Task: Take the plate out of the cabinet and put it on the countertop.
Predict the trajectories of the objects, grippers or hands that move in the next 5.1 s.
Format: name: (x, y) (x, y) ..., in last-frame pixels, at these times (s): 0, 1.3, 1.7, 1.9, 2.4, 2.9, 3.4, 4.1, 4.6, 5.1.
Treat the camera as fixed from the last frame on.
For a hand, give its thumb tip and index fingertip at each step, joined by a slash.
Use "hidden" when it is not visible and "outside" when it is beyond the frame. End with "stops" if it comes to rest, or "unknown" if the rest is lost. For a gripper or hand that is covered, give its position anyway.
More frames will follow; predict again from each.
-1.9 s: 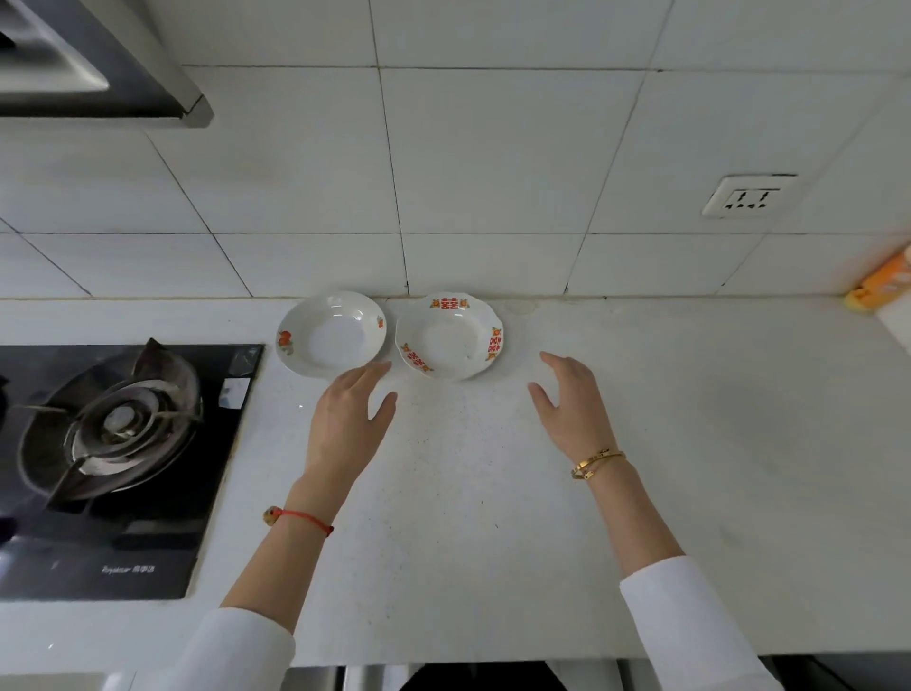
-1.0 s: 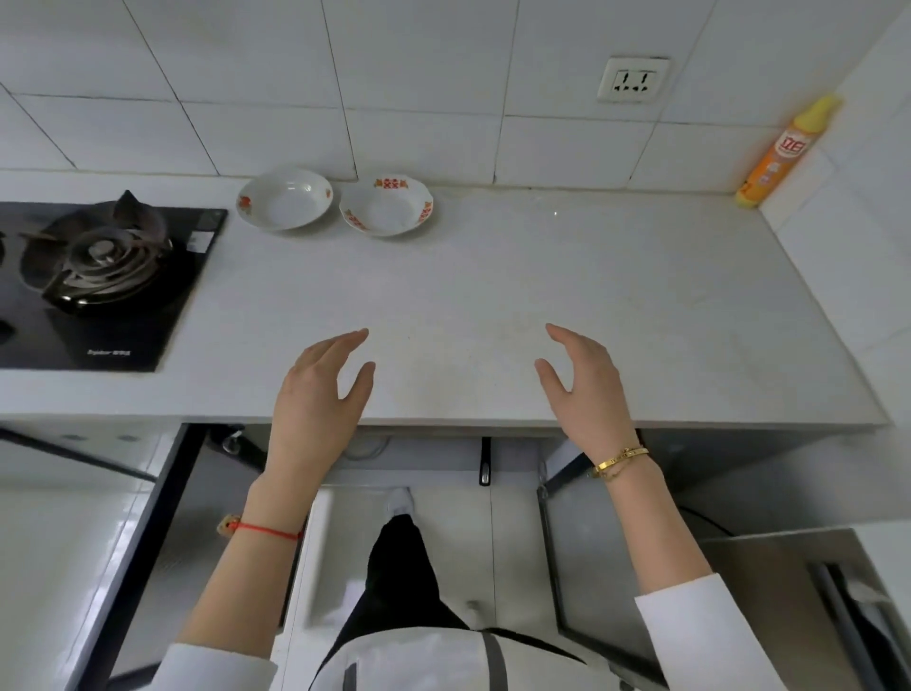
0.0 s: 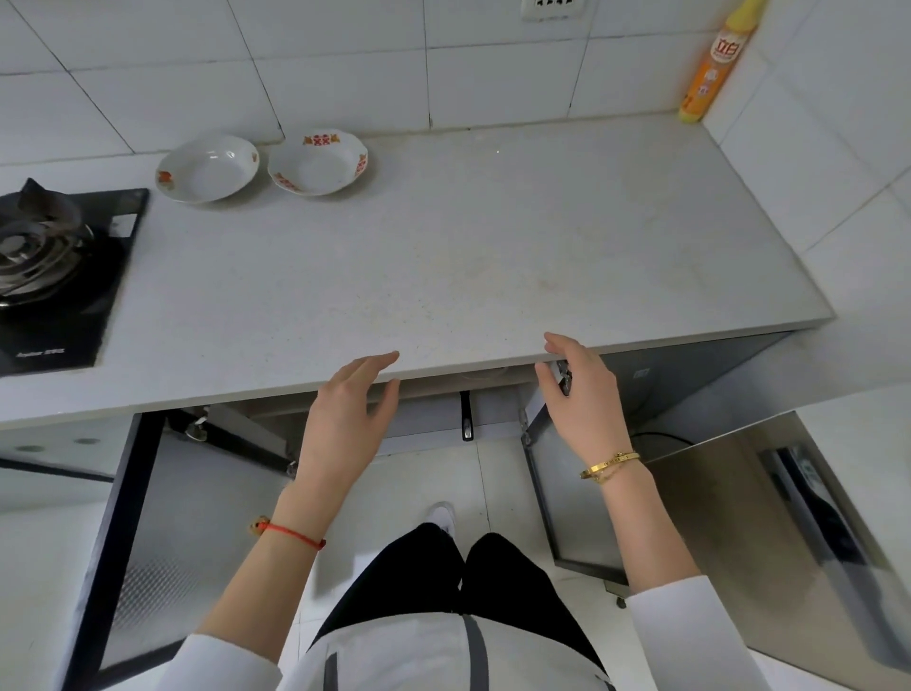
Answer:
white scalloped plate with blue flowers: hidden (478, 372) (476, 354) (476, 350) (476, 353) (454, 393) (435, 429) (422, 441) (415, 488) (400, 430)
left hand: (392, 383)/(395, 354) (435, 391)/(434, 378) (447, 364)/(438, 352) (449, 359)/(442, 349) (451, 365)/(451, 357) (426, 411)/(426, 399) (407, 449)/(398, 425) (393, 470)/(374, 441) (367, 536)/(339, 489) (326, 486)/(293, 423)
right hand: (539, 365)/(545, 333) (508, 379)/(513, 366) (504, 355)/(511, 345) (506, 350)/(514, 341) (506, 356)/(506, 351) (487, 393)/(484, 382) (470, 426)/(468, 411) (464, 445)/(463, 424) (477, 494)/(478, 462) (483, 444)/(485, 405)

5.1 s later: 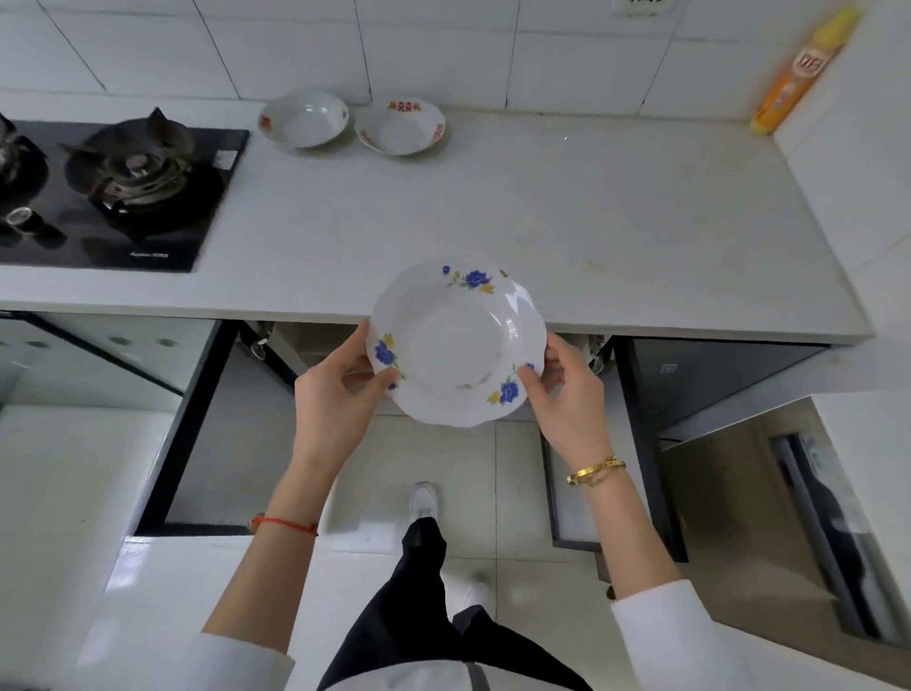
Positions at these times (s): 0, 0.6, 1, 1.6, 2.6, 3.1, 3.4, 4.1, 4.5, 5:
white scalloped plate with blue flowers: (457, 342) (467, 207) (510, 147) (513, 102) (497, 128) stops
left hand: (392, 374)/(373, 320) (409, 225)/(393, 181) (462, 161)/(448, 127) (482, 115)/(467, 90) (473, 139)/(452, 125) (451, 97)/(445, 81) (428, 95)/(420, 72) (295, 194)/(287, 159) (208, 329)/(204, 290) (267, 384)/(261, 355)
right hand: (523, 368)/(530, 336) (525, 235)/(531, 209) (558, 169)/(560, 155) (551, 118)/(551, 112) (530, 140)/(531, 135) (537, 88)/(545, 71) (541, 55)/(546, 33) (465, 136)/(473, 105) (389, 295)/(397, 258) (401, 362)/(402, 338)

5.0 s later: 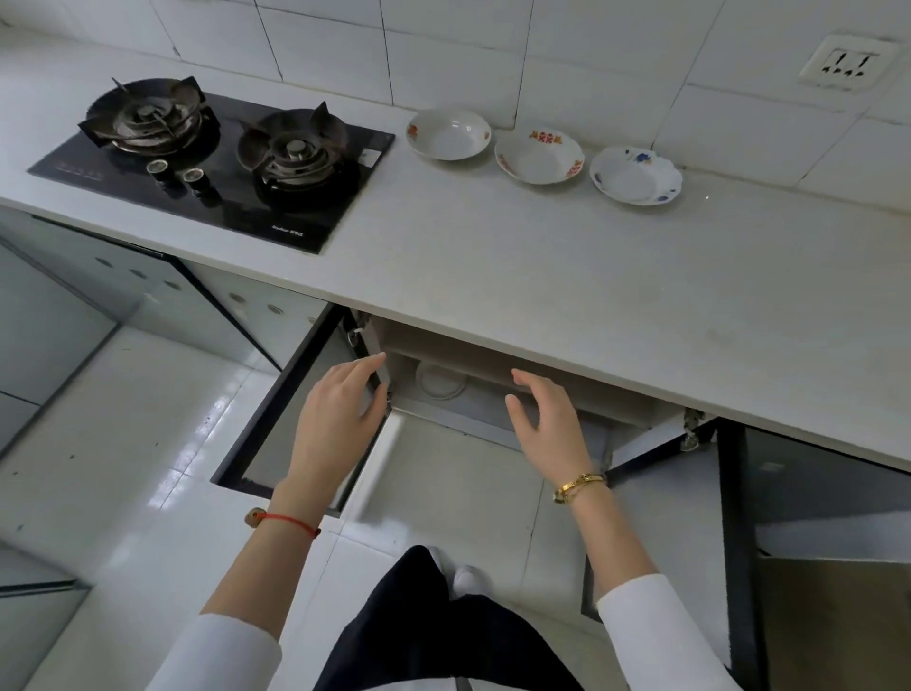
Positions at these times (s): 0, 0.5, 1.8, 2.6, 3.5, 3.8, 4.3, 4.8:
white round plate with pink flowers: (441, 379) (441, 379) (437, 376) (434, 384) (414, 396) (412, 389) (401, 390) (379, 385)
left hand: (384, 386)/(383, 357) (395, 387)/(395, 371) (414, 389)/(409, 382) (413, 399)/(414, 395) (389, 418)/(390, 403) (386, 412)/(388, 395) (377, 416)/(373, 400) (339, 425)/(336, 391)
right hand: (510, 396)/(513, 372) (479, 396)/(479, 388) (458, 382)/(463, 376) (457, 391)/(456, 385) (443, 403)/(440, 392) (443, 397)/(438, 385) (438, 399)/(433, 385) (435, 395)/(430, 379)

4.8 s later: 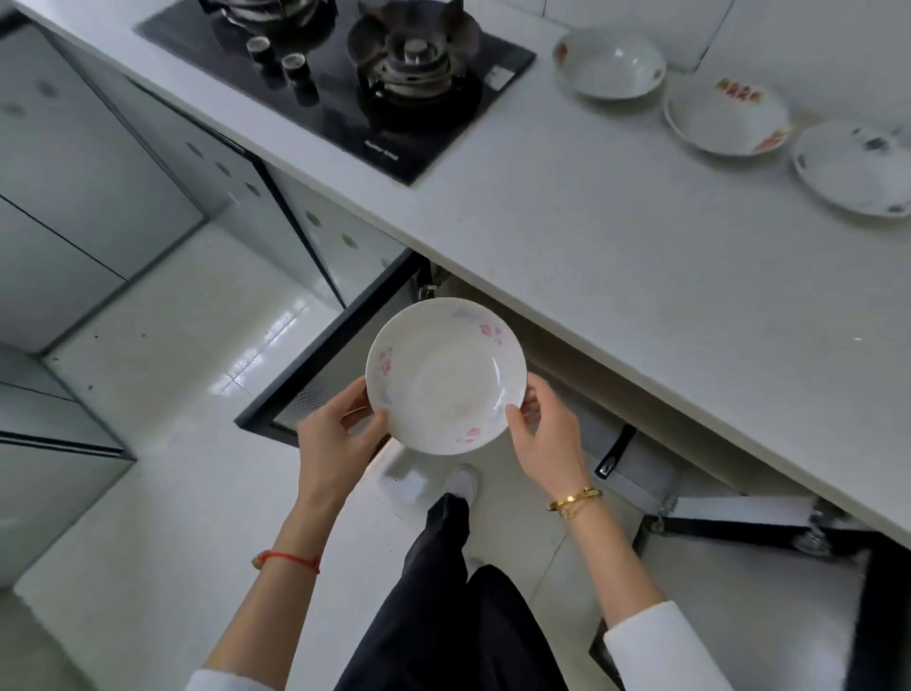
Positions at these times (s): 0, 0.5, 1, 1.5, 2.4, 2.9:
white round plate with pink flowers: (446, 376) (612, 263) (828, 211) outside outside outside
left hand: (385, 414)/(392, 373) (504, 290)/(522, 238) (702, 203)/(736, 171) outside outside outside
right hand: (510, 406)/(509, 383) (694, 331)/(706, 293) (902, 308)/outside outside outside outside

